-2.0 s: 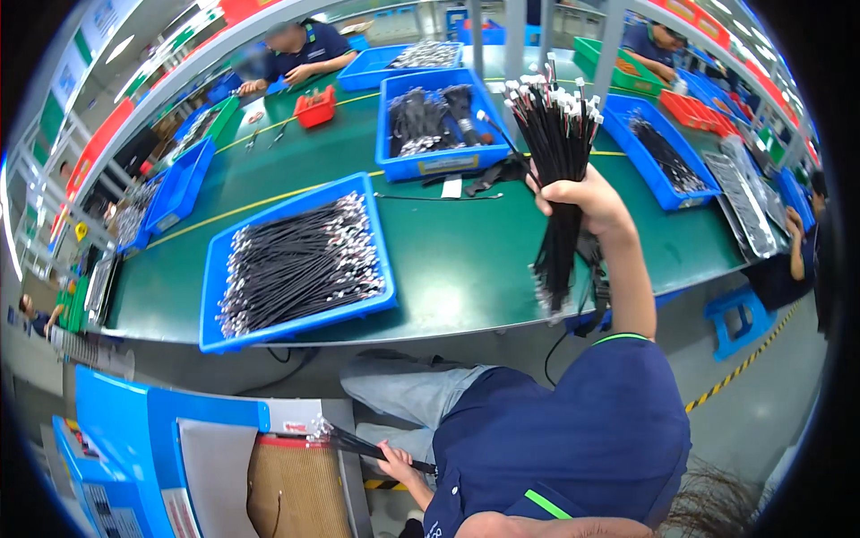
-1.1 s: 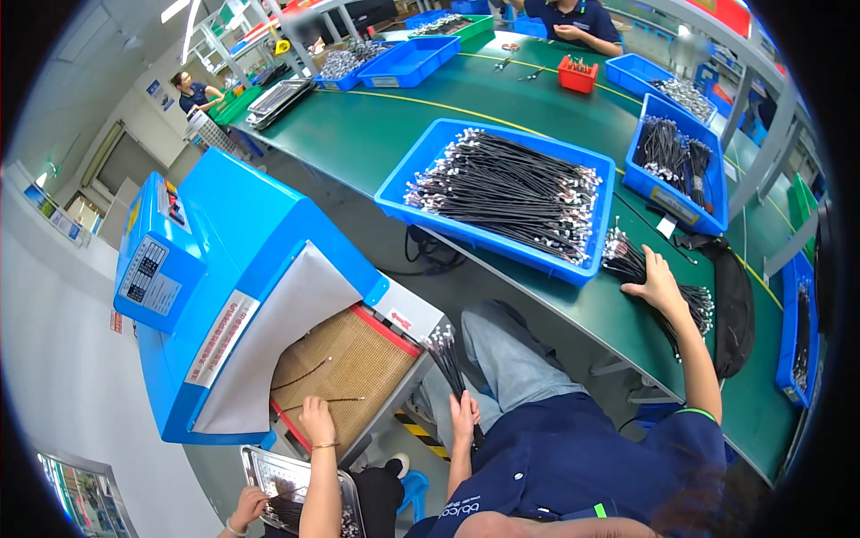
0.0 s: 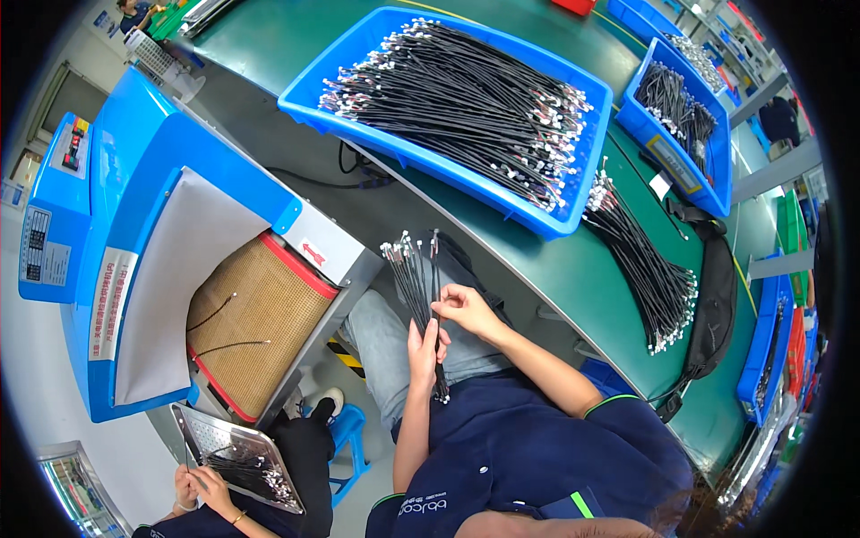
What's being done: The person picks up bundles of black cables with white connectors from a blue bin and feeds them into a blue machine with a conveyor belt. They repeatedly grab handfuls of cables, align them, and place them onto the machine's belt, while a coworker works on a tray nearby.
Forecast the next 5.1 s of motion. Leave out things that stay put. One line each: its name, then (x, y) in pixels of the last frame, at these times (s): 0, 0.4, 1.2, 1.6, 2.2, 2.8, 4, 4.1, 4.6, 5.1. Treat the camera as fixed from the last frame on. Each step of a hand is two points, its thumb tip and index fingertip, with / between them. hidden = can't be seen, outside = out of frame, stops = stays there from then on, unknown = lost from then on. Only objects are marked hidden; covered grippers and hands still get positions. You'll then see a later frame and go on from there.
small bundle of black cables with white connectors: (427, 320) (433, 317) (439, 318) (441, 319) (442, 320) (445, 321) stops
left hand: (432, 320)/(435, 319) (437, 318)/(441, 318) (444, 317)/(448, 318) (440, 317)/(447, 319) (438, 319)/(450, 318) (439, 319)/(452, 317) (440, 320)/(453, 318) (440, 320)/(454, 319) (441, 322)/(455, 325) (444, 322)/(457, 327)
right hand: (434, 305)/(441, 305) (440, 303)/(447, 298) (447, 298)/(448, 292) (444, 295)/(458, 294) (443, 295)/(450, 296) (443, 294)/(452, 293) (444, 295)/(449, 299) (442, 296)/(448, 300) (442, 298)/(443, 295) (445, 297)/(449, 301)

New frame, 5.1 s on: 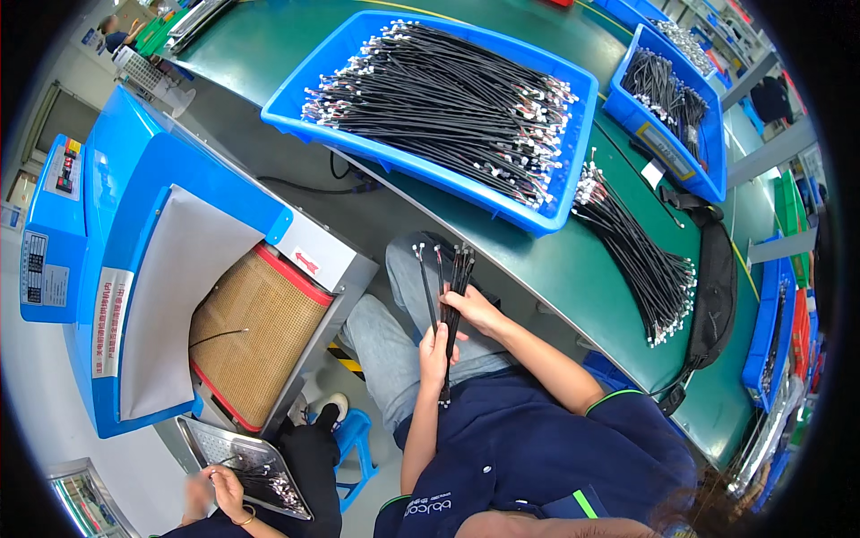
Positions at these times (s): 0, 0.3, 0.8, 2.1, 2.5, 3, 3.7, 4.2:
handful of black cables with white connectors: hidden hidden hidden hidden (455, 119) (492, 26) (354, 126) (388, 310)
left hand: (440, 324)/(453, 328) (439, 325)/(454, 330) (440, 326)/(453, 334) outside outside (473, 232)/(475, 206) (297, 95)/(318, 106) (406, 306)/(415, 316)
right hand: (439, 299)/(443, 303) (436, 301)/(441, 300) (434, 304)/(439, 305) (518, 151)/(519, 122) (446, 141)/(451, 117) (478, 37)/(501, 51) (458, 156)/(466, 143) (479, 238)/(480, 221)

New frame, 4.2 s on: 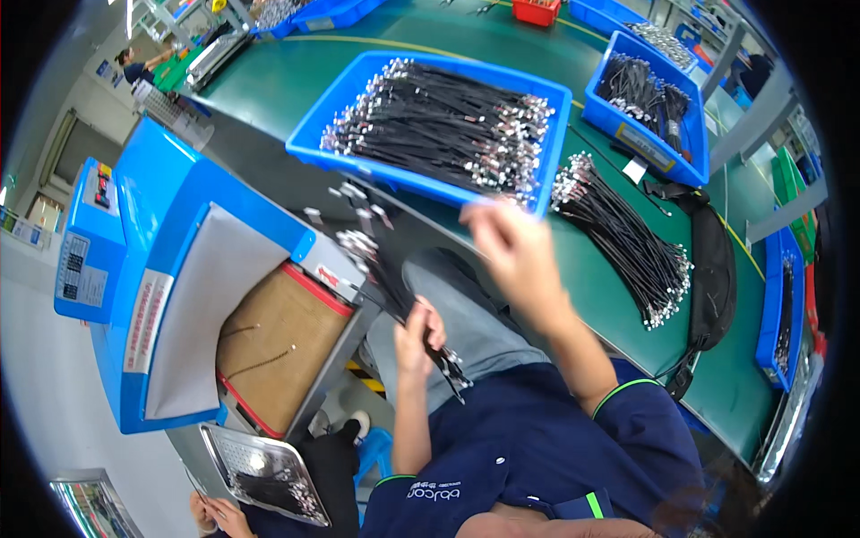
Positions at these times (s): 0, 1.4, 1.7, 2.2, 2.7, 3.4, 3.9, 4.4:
handful of black cables with white connectors: (403, 304) (430, 329) stops
left hand: (418, 299)/(427, 309) (433, 331)/(439, 335) stops
right hand: (475, 232)/(476, 219) (436, 307)/(448, 309) (434, 309)/(444, 305) (434, 311)/(446, 310) stops

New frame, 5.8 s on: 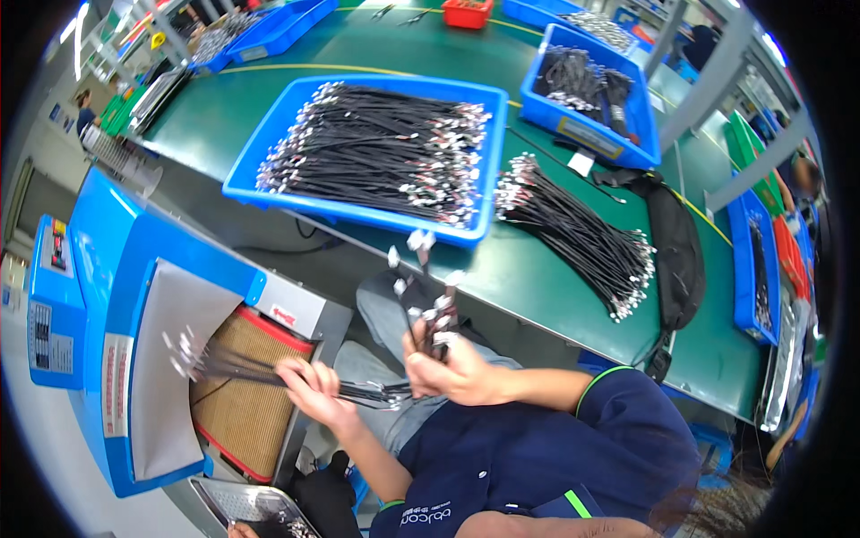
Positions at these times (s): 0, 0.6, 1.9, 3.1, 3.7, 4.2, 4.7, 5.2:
thick bundle of black cables with white connectors: (578, 234) (578, 236) (469, 373) (261, 511) (257, 518) hidden hidden hidden
handful of black cables with white connectors: (309, 381) (368, 163) hidden hidden hidden hidden hidden hidden
left hand: (280, 366)/(302, 367) (394, 205)/(352, 190) (535, 439)/(498, 385) (258, 505)/(261, 512) (255, 488)/(238, 493) (434, 355)/(423, 326) (449, 270)/(459, 265) (399, 275)/(404, 286)
right hand: (414, 353)/(406, 341) (557, 201)/(563, 173) (503, 410)/(501, 355) (261, 503)/(250, 489) (340, 479)/(325, 474) (649, 431)/(641, 429) (643, 357)/(641, 356) (628, 356)/(629, 358)

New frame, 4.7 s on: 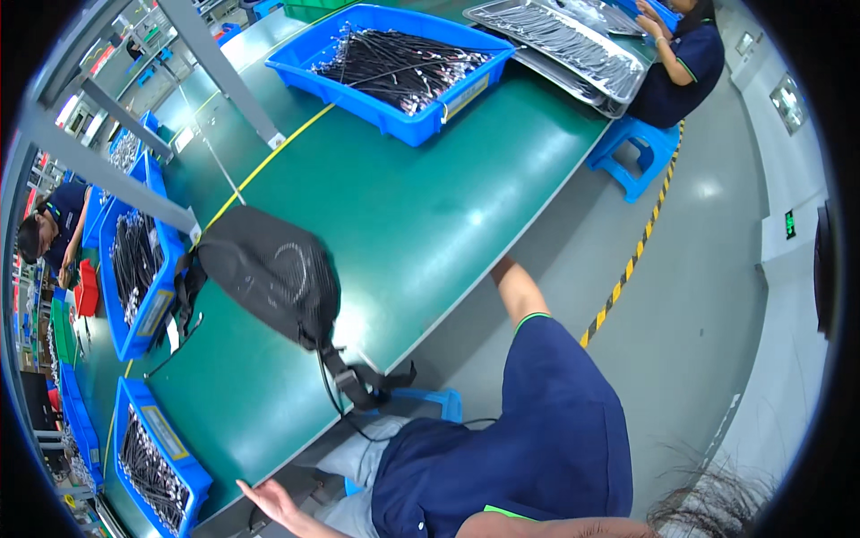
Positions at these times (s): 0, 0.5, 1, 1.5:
left hand: (238, 484)/(241, 468) (245, 500)/(256, 498) (245, 509)/(261, 512) (245, 498)/(253, 486)
right hand: (459, 238)/(459, 237) (459, 245)/(462, 242) (471, 242)/(475, 239) (493, 231)/(497, 227)

